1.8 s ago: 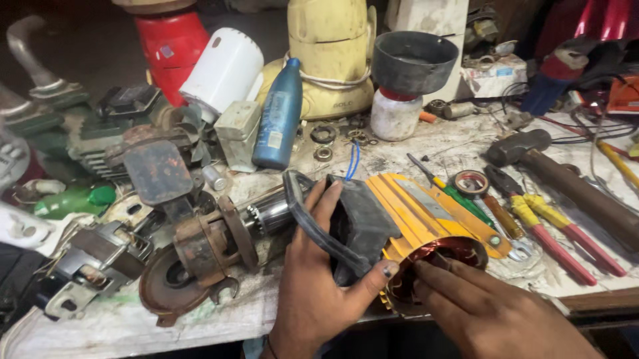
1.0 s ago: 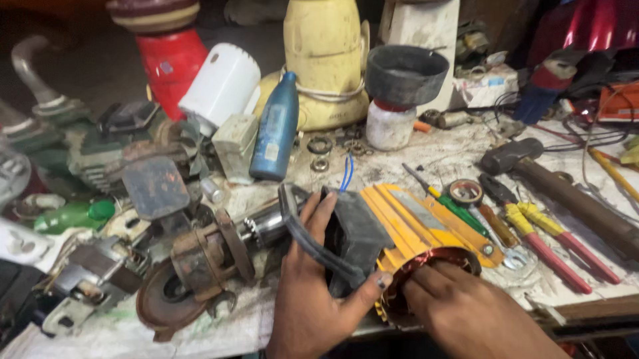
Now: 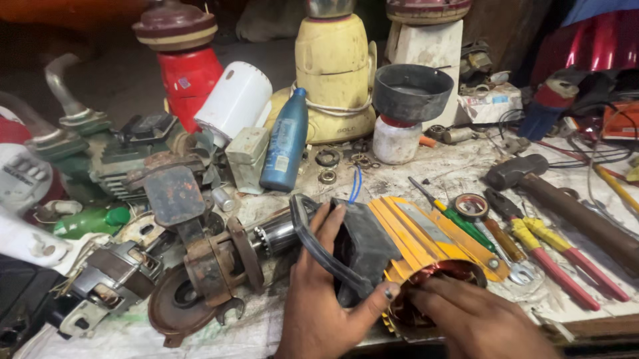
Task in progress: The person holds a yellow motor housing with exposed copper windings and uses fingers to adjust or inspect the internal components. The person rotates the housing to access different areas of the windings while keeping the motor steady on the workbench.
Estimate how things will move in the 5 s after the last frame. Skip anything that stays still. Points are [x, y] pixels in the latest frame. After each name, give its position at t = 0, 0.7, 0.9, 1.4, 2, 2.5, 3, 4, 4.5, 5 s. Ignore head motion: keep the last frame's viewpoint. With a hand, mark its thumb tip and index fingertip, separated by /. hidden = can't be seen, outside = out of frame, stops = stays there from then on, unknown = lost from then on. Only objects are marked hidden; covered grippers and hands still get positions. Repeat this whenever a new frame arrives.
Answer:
right hand: [456, 333]/[423, 296] [443, 326]/[428, 300] [446, 327]/[438, 308] [454, 329]/[434, 301] [445, 329]/[428, 299] [450, 318]/[424, 291] [455, 323]/[421, 293] [431, 326]/[423, 308] [428, 325]/[418, 304] [426, 326]/[411, 301]

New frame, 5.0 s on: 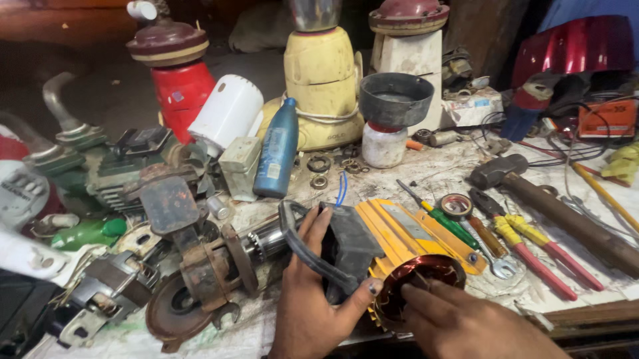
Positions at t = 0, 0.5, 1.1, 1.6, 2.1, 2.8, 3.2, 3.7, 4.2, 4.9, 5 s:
yellow motor housing with copper windings and black handle: [386, 257] [390, 257] [387, 255] [383, 257] [378, 254] [372, 252] [378, 254] stops
folded reddish-brown sandpaper: [418, 281] hidden hidden [476, 308] hidden hidden hidden hidden hidden hidden hidden
left hand: [373, 284]/[322, 212] [377, 282]/[324, 210] [375, 279]/[322, 208] [364, 281]/[313, 209] [350, 270]/[305, 204] [344, 266]/[300, 204] [353, 269]/[307, 204] [359, 274]/[308, 205] stops
right hand: [418, 324]/[403, 300] [431, 316]/[399, 283] [450, 326]/[418, 291] outside/[510, 335] [508, 261]/[493, 236] [482, 284]/[467, 235] [484, 285]/[468, 233] [489, 286]/[474, 238] stops

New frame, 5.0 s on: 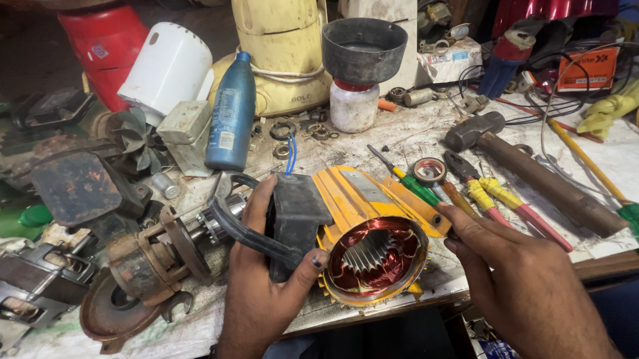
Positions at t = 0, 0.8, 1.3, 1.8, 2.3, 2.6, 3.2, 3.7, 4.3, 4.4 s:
yellow motor housing with copper windings and black handle: [351, 228] [348, 230] [335, 236] [331, 236] [326, 239] [321, 238] [327, 240] [344, 233] stops
folded reddish-brown sandpaper: hidden hidden [428, 326] [353, 293] [356, 271] [350, 277] [356, 262] [382, 275] [384, 267] [380, 265]
left hand: [327, 252]/[267, 180] [318, 256]/[267, 179] [302, 261]/[252, 186] [298, 266]/[245, 191] [295, 264]/[238, 195] [288, 265]/[233, 195] [296, 268]/[238, 195] [320, 268]/[258, 189] [330, 269]/[262, 187] [328, 269]/[262, 189]
right hand: [462, 251]/[449, 205] [464, 257]/[446, 209] [432, 326]/[419, 288] [374, 347]/[356, 309] [364, 308]/[367, 258] [357, 310]/[366, 265] [387, 313]/[378, 265] [395, 313]/[388, 275] [390, 308]/[384, 266] [389, 310]/[383, 268]

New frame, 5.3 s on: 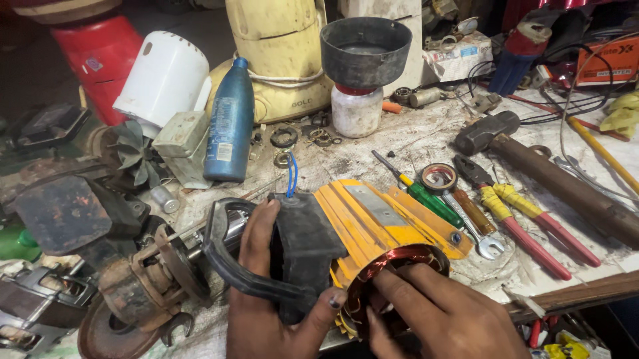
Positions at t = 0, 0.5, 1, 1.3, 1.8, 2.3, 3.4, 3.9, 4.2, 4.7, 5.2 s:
folded reddish-brown sandpaper: [387, 277] [393, 273] [399, 269] [401, 266] [398, 267] [492, 161] [475, 178] stops
left hand: [343, 290]/[267, 205] [345, 292]/[268, 204] [349, 286]/[272, 202] [347, 281]/[273, 197] [345, 272]/[274, 194] [319, 261]/[266, 191] [349, 290]/[280, 202] [355, 304]/[282, 208] [353, 309]/[278, 209] [354, 308]/[279, 208] [347, 300]/[270, 207]
right hand: [378, 315]/[385, 274] [379, 312]/[384, 276] [385, 304]/[389, 273] [404, 300]/[397, 272] [397, 295]/[385, 254] [486, 190]/[501, 161] [443, 346]/[405, 276] outside/[449, 297] [439, 346]/[398, 283] [488, 198]/[506, 168] [475, 290]/[471, 247]

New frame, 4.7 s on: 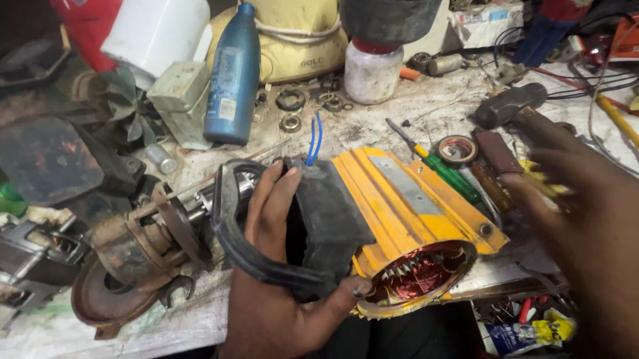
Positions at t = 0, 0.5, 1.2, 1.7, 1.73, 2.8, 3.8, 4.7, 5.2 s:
yellow motor housing with copper windings and black handle: [379, 229] [375, 225] [377, 200] [386, 168] [382, 169] [376, 192] [373, 191] [362, 212] [362, 192]
folded reddish-brown sandpaper: [496, 154] [496, 154] [496, 154] [496, 154] [496, 154] [496, 154] [479, 150] [533, 225] [484, 258]
left hand: [362, 280]/[289, 173] [355, 272]/[278, 171] [344, 252]/[272, 172] [299, 206]/[328, 185] [300, 207]/[330, 187] [343, 236]/[266, 155] [378, 231]/[327, 132] [342, 207]/[307, 132] [356, 162]/[312, 99]
right hand: [505, 176]/[525, 146] [478, 268]/[476, 226] [425, 221]/[431, 199] [424, 189]/[420, 125] [422, 191]/[415, 130] [517, 184]/[549, 131] [480, 169]/[489, 142] [532, 232]/[529, 197] [519, 231]/[512, 224]

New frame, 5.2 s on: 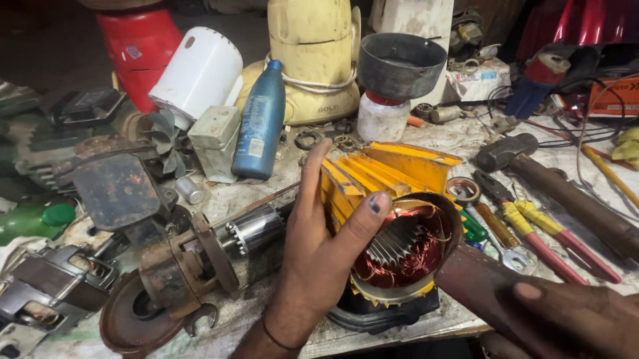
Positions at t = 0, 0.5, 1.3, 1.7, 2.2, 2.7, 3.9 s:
yellow motor housing with copper windings and black handle: [384, 224] [383, 220] [397, 232] [395, 230] [390, 226] [388, 222] [406, 219]
folded reddish-brown sandpaper: [494, 294] [553, 266] [577, 306] [537, 276] [502, 262] [502, 263] hidden
left hand: [381, 197]/[334, 141] [382, 223]/[327, 141] [412, 264]/[330, 157] [407, 254]/[326, 152] [394, 242]/[321, 151] [389, 232]/[320, 148] [420, 240]/[329, 153]
right hand: [525, 267]/[517, 260] [563, 273]/[546, 259] [571, 283]/[559, 262] [557, 288]/[550, 265] [534, 278]/[540, 246] [534, 292]/[539, 247] [509, 299]/[447, 237]

